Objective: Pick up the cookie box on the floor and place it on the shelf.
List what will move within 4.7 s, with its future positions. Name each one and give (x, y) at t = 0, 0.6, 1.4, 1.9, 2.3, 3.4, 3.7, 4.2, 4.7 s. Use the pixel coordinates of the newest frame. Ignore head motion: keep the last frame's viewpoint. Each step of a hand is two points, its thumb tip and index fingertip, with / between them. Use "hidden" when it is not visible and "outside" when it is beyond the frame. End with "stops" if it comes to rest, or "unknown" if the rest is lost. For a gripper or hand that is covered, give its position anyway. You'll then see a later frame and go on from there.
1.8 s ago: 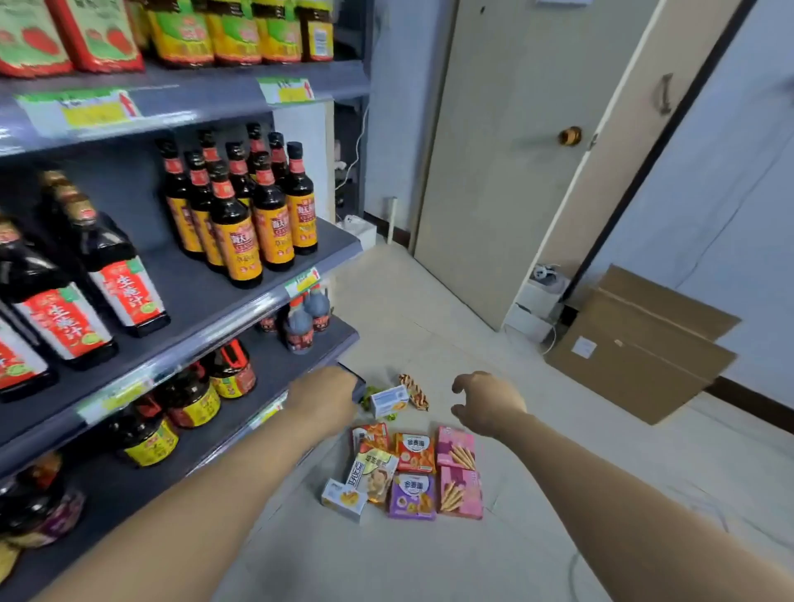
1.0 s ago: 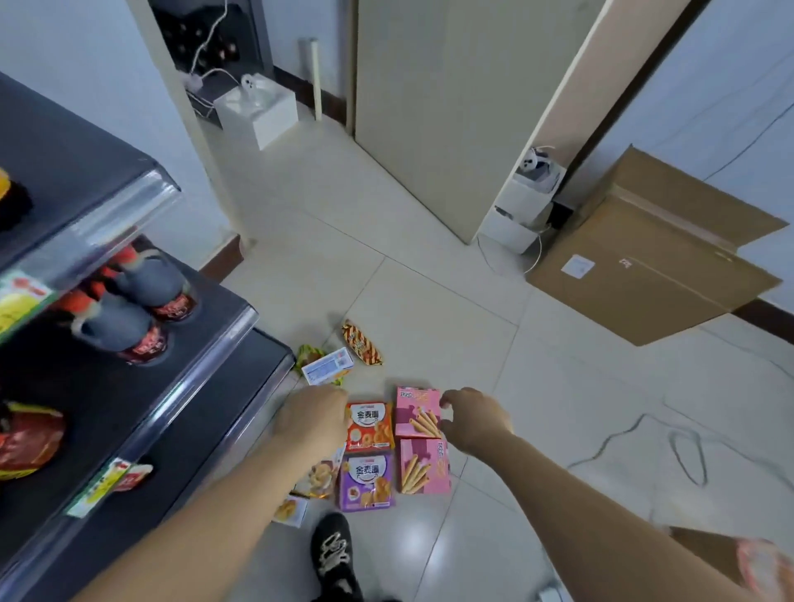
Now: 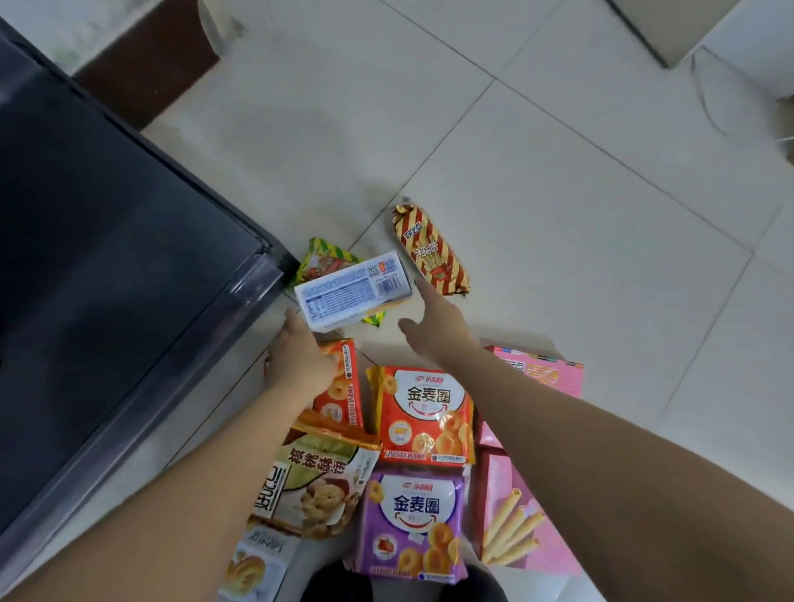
pale blue Landy Castle cookie box: (354, 292) (341, 331) hidden hidden hidden hidden hidden hidden hidden
left hand: (337, 354)/(307, 311) (247, 362)/(257, 331) unknown
right hand: (403, 319)/(414, 276) (420, 274)/(429, 253) unknown

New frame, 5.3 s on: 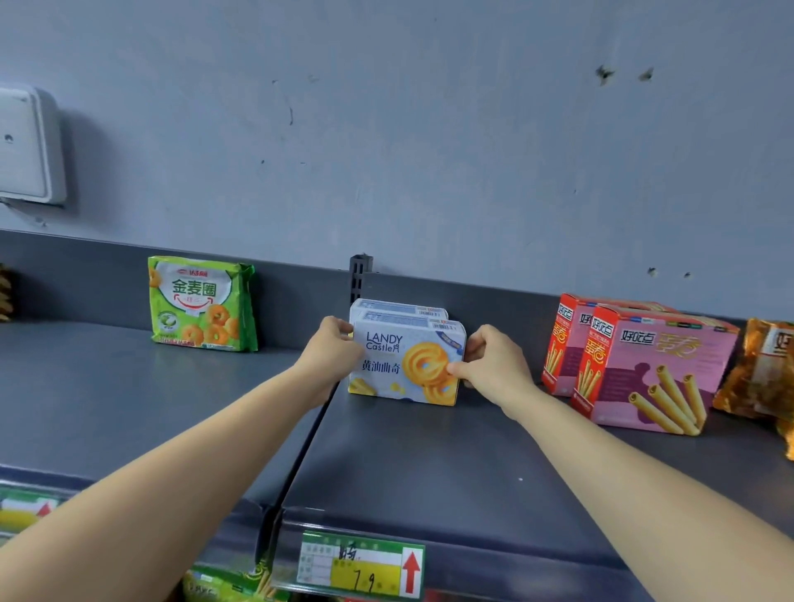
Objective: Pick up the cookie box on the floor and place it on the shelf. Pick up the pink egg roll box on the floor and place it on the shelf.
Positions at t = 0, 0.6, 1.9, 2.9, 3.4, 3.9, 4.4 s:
left hand: (357, 350)/(354, 330) (457, 333)/(455, 314) unknown
right hand: (446, 372)/(464, 354) (508, 374)/(517, 363) unknown

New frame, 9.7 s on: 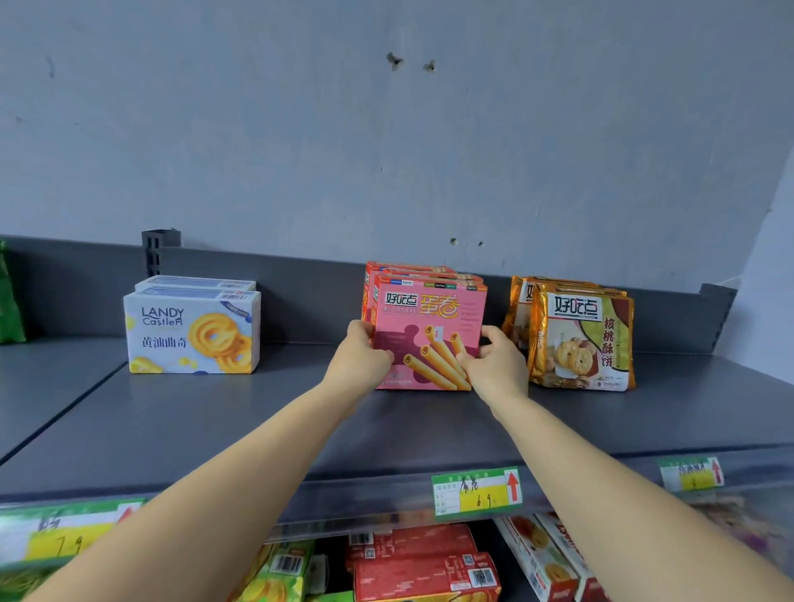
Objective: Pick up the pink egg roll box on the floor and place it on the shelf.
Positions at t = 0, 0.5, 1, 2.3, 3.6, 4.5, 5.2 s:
pink egg roll box: (428, 335) (428, 337) (454, 348) stops
left hand: (385, 355)/(378, 333) (398, 360)/(386, 334) (575, 414)/(555, 363) unknown
right hand: (457, 349)/(470, 330) (467, 376)/(497, 344) (691, 470)/(699, 424) unknown

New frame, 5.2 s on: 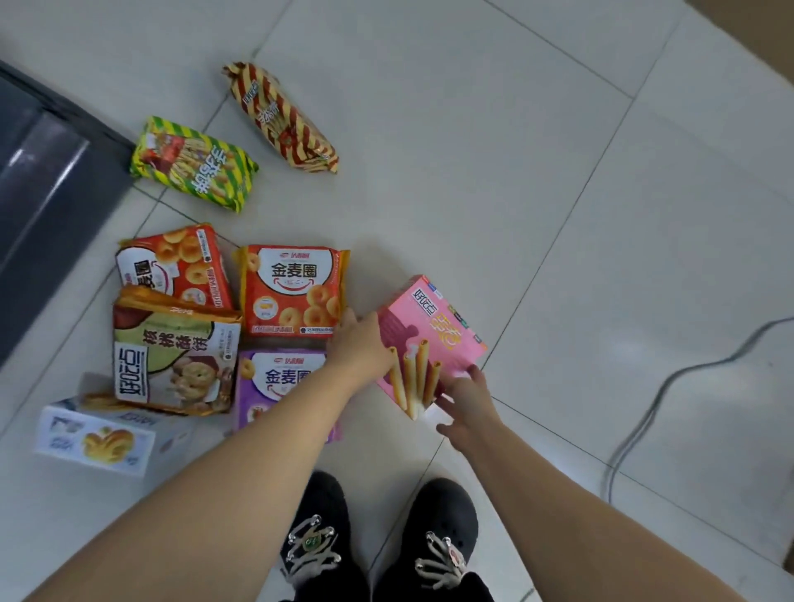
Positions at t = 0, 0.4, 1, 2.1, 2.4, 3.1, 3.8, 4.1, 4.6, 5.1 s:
pink egg roll box: (422, 344) (411, 266) hidden hidden hidden hidden hidden hidden hidden hidden
left hand: (396, 347)/(384, 332) (305, 284)/(323, 230) unknown
right hand: (435, 379)/(453, 360) (458, 283)/(510, 245) unknown

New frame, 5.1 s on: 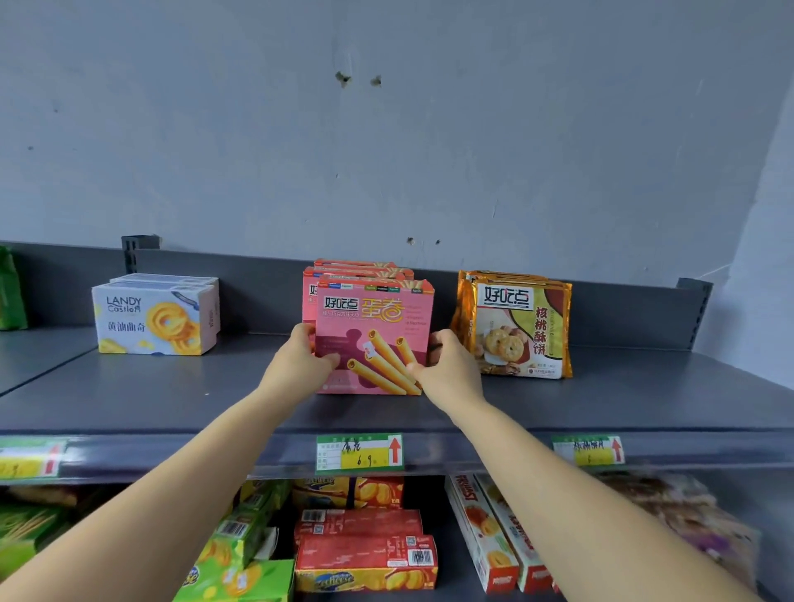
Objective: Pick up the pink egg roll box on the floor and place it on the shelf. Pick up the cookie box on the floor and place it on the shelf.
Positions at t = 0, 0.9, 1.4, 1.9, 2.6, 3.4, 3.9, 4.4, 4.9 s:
pink egg roll box: (372, 339) (423, 369) hidden hidden hidden hidden hidden hidden hidden
left hand: (337, 355)/(324, 334) outside unknown
right hand: (407, 361)/(424, 340) outside unknown

